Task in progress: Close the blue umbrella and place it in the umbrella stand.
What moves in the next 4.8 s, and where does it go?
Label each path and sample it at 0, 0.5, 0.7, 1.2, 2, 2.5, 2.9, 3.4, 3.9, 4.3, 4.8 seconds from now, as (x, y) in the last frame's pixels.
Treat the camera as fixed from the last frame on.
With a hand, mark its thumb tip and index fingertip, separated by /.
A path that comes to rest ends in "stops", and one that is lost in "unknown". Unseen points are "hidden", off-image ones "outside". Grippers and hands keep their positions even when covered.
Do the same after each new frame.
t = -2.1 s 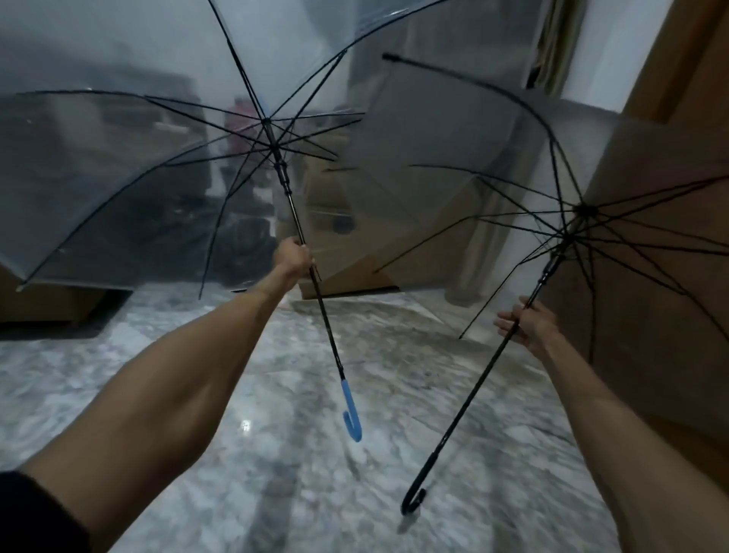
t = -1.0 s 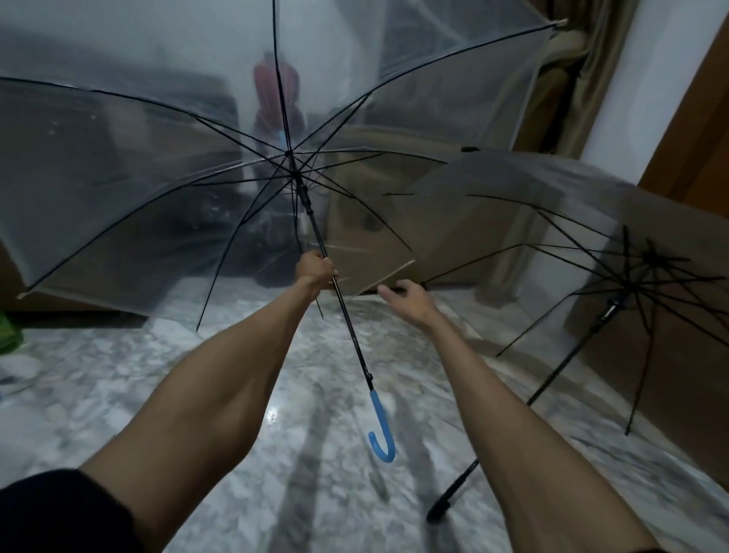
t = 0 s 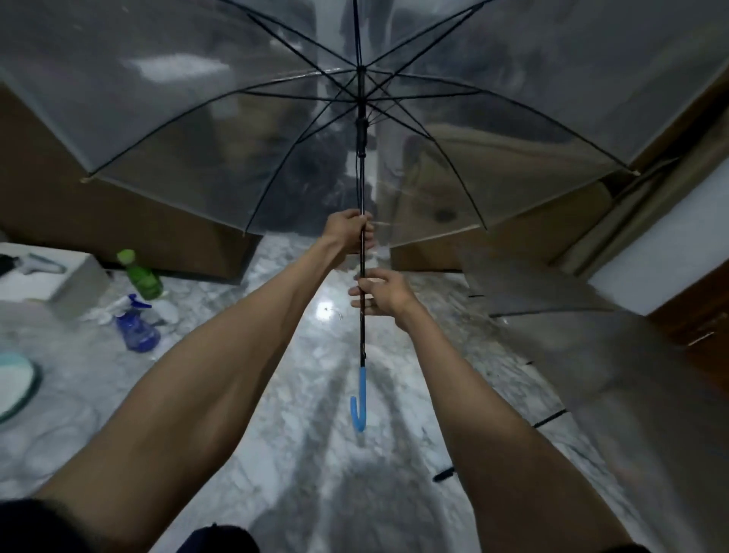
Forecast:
clear umbrella with blue handle: (361, 131) outside hidden hidden hidden hidden hidden hidden hidden hidden hidden
left hand: (363, 224)/(372, 223) outside unknown
right hand: (361, 282)/(358, 281) outside outside unknown

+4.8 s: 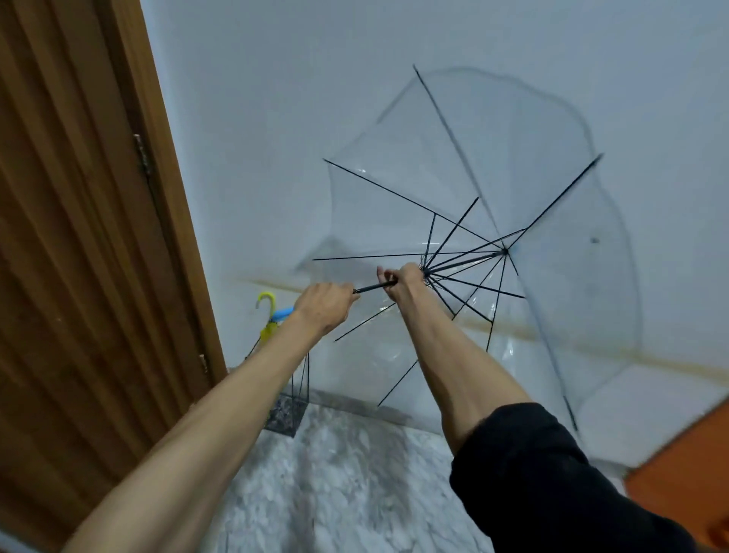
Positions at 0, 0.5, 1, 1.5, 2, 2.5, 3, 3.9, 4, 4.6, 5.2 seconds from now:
clear umbrella with blue handle: (456, 265) (457, 275) (458, 272) (377, 329) (383, 362) (404, 359) (394, 359) (411, 356) (409, 356) (389, 373) (372, 378)
left hand: (357, 291)/(343, 289) (381, 301)/(377, 296) (375, 301)/(373, 295) (326, 390)/(330, 379) (361, 410)/(357, 404) (396, 399)/(405, 403) (405, 394)/(401, 403) (410, 397)/(403, 401) (410, 399)/(402, 400) (390, 446)/(389, 438) (374, 419)/(365, 402)
right hand: (402, 274)/(394, 271) (421, 290)/(423, 283) (423, 284)/(424, 278) (363, 358)/(355, 351) (381, 383)/(370, 380) (393, 386)/(387, 382) (391, 384)/(389, 382) (407, 381)/(403, 375) (408, 384)/(403, 376) (381, 392)/(380, 393) (370, 399)/(368, 395)

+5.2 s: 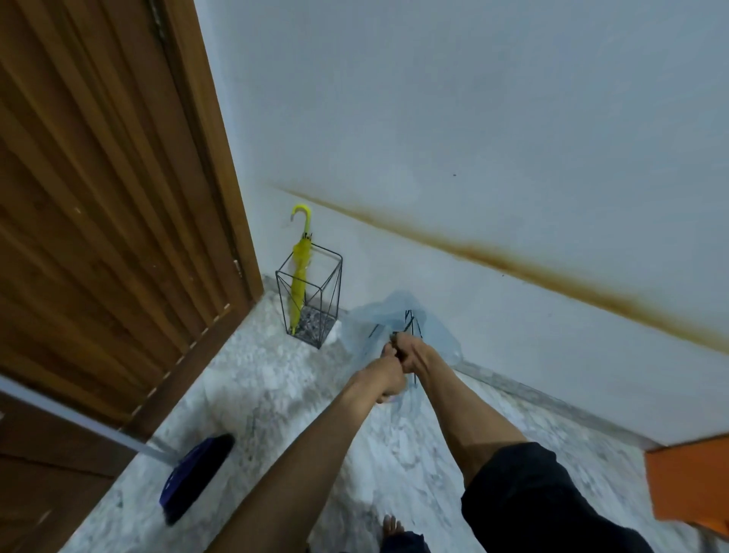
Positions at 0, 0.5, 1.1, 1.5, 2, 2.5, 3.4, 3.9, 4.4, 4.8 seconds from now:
clear umbrella with blue handle: (401, 327) (404, 299) (446, 231) (467, 197) (500, 190) (494, 198) (462, 158) (469, 155) (491, 127) (538, 140)
left hand: (397, 374)/(389, 351) (350, 280)/(352, 254) (384, 239)/(423, 154) (428, 236)/(492, 134) (458, 230)/(521, 131) (481, 208)/(477, 189) (473, 179)/(468, 166) (504, 196)/(485, 166) (527, 134)/(539, 117) (548, 177)/(562, 131)
right hand: (396, 348)/(394, 346) (445, 336)/(447, 326) (533, 268)/(526, 264) (569, 260)/(561, 254) (620, 237)/(617, 242) (629, 225)/(625, 229) (515, 229)/(528, 145) (574, 182)/(582, 179) (558, 187)/(594, 134) (616, 161)/(619, 160)

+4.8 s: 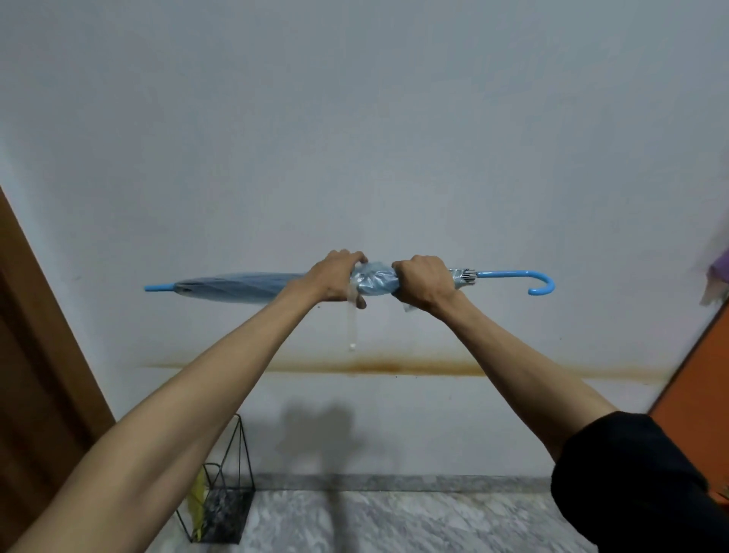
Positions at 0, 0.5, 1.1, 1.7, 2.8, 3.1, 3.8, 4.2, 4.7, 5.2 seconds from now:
clear umbrella with blue handle: (347, 282) (359, 247) (372, 214) (380, 215) (342, 228) (333, 240) (308, 220) (328, 215) (357, 205) (363, 208)
left hand: (363, 306)/(362, 271) (372, 225)/(376, 266) (384, 240)/(390, 251) (399, 239)/(407, 251) (366, 228)/(359, 244) (351, 237)/(339, 255) (341, 229)/(335, 240) (359, 221)/(353, 233) (381, 217)/(379, 230) (385, 218)/(376, 229)
right hand: (404, 283)/(406, 281) (416, 254)/(413, 252) (414, 238)/(422, 239) (416, 237)/(423, 235) (362, 265)/(383, 211) (352, 274)/(372, 252) (343, 265)/(352, 227) (368, 253)/(372, 220) (401, 228)/(402, 227) (402, 250)/(410, 240)

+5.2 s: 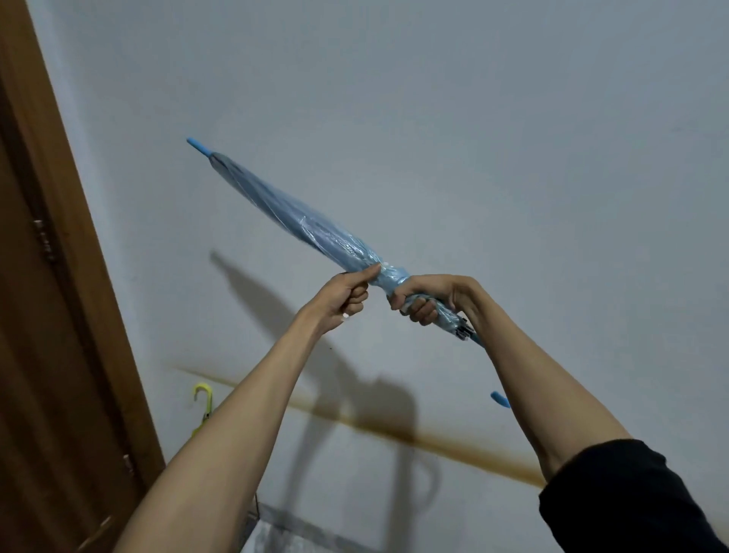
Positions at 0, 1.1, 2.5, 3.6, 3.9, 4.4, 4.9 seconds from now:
clear umbrella with blue handle: (351, 253) (353, 237) (335, 251) (347, 246) (348, 253) (353, 258) (354, 257)
left hand: (379, 268)/(364, 280) (366, 256)/(378, 274) (357, 265)/(360, 277) (367, 266)/(370, 274) (368, 271)/(370, 275) (371, 269)/(373, 278) (378, 272)/(377, 276)
right hand: (392, 312)/(406, 300) (375, 288)/(382, 285) (375, 295)/(385, 284) (385, 286)/(383, 279) (383, 290)/(378, 283) (389, 292)/(389, 289) (388, 298)/(391, 296)

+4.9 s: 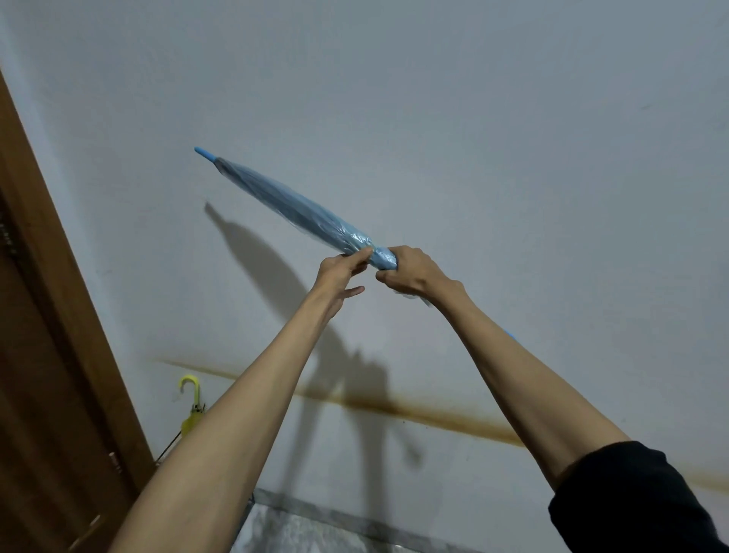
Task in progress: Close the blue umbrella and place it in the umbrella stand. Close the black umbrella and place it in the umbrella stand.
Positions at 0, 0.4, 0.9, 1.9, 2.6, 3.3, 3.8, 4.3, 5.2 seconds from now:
clear umbrella with blue handle: (347, 237) (346, 237) (371, 272) (367, 340) (198, 387) (109, 338) (166, 363) (188, 405) (180, 405)
left hand: (372, 251)/(370, 256) (371, 250)/(372, 250) (381, 294)/(386, 218) (376, 335)/(363, 342) (216, 367)/(209, 359) (146, 311)/(133, 311) (182, 364)/(176, 370) (193, 413)/(188, 411) (170, 417)/(158, 415)
right hand: (382, 276)/(384, 274) (382, 275)/(381, 271) (408, 284)/(409, 278) (363, 262)/(367, 261) (198, 230)/(194, 253) (98, 238)/(93, 247) (151, 329)/(158, 332) (185, 390)/(188, 391) (177, 393)/(170, 380)

